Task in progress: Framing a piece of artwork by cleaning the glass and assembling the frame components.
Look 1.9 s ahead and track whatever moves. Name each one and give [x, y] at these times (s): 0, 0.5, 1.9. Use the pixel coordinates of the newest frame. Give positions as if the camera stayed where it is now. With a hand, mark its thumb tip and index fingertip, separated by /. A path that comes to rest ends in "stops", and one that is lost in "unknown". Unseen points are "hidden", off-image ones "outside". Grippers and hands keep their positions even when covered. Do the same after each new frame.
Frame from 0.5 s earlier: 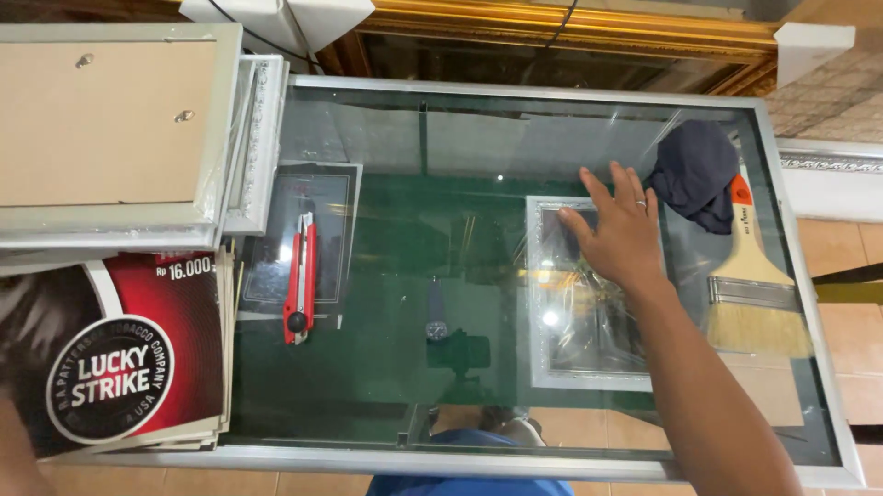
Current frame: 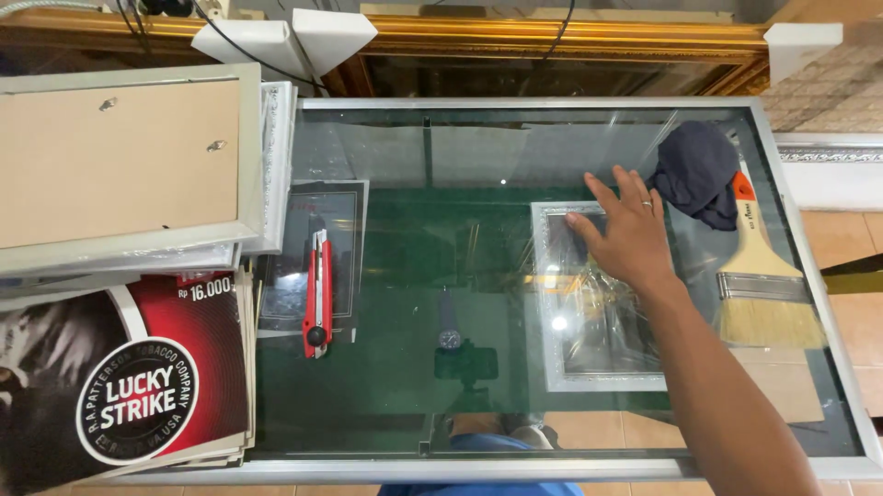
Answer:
pale picture frame with tan backing: [132, 187] [151, 208] [518, 301]
right hand: [569, 220]/[588, 179] [576, 210]/[596, 175] [622, 282]/[631, 241]

